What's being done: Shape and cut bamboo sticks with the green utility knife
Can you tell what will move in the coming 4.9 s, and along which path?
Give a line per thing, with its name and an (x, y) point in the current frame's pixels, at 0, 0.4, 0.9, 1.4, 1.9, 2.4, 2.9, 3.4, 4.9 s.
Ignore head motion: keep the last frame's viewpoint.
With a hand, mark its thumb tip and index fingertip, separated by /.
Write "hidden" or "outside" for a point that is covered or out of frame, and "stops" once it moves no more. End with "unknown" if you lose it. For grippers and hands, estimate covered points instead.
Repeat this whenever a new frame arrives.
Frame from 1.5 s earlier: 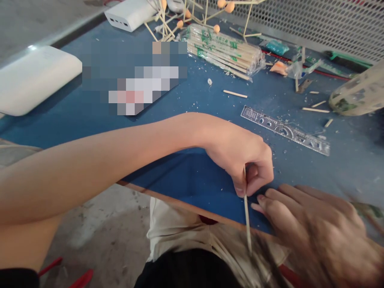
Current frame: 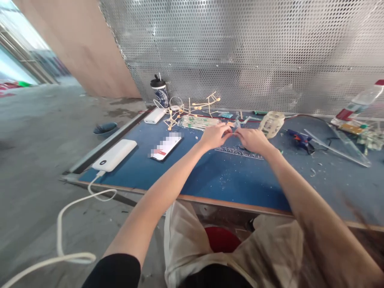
green utility knife: (248, 148) (248, 148) (248, 148) (248, 148) (248, 148) (248, 148) (248, 148) (248, 148) (253, 133)
short bamboo stick piece: hidden hidden hidden hidden hidden hidden hidden (241, 125) (246, 157)
right hand: (238, 133)/(236, 134) (234, 137)/(233, 135) (233, 138)/(232, 136) (239, 136)/(233, 138) (239, 135)/(233, 138) (237, 136)/(233, 136) (240, 135)/(233, 138) (244, 130)/(236, 127) (244, 128)/(243, 127)

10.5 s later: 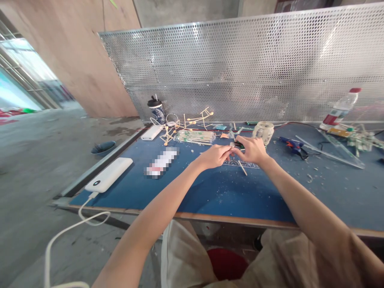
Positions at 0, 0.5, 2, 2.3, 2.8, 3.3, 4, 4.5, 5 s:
left hand: (231, 152)/(234, 156) (231, 149)/(233, 154) (231, 149)/(229, 151) (231, 149)/(230, 151) (231, 149)/(230, 151) (230, 149)/(231, 151) (229, 148)/(232, 148) (230, 148)/(233, 150) (230, 149)/(233, 151)
right hand: (232, 149)/(237, 145) (232, 147)/(238, 147) (230, 144)/(229, 137) (230, 144)/(230, 137) (230, 144)/(230, 138) (231, 145)/(230, 138) (231, 143)/(235, 141) (231, 144)/(234, 141) (231, 144)/(232, 140)

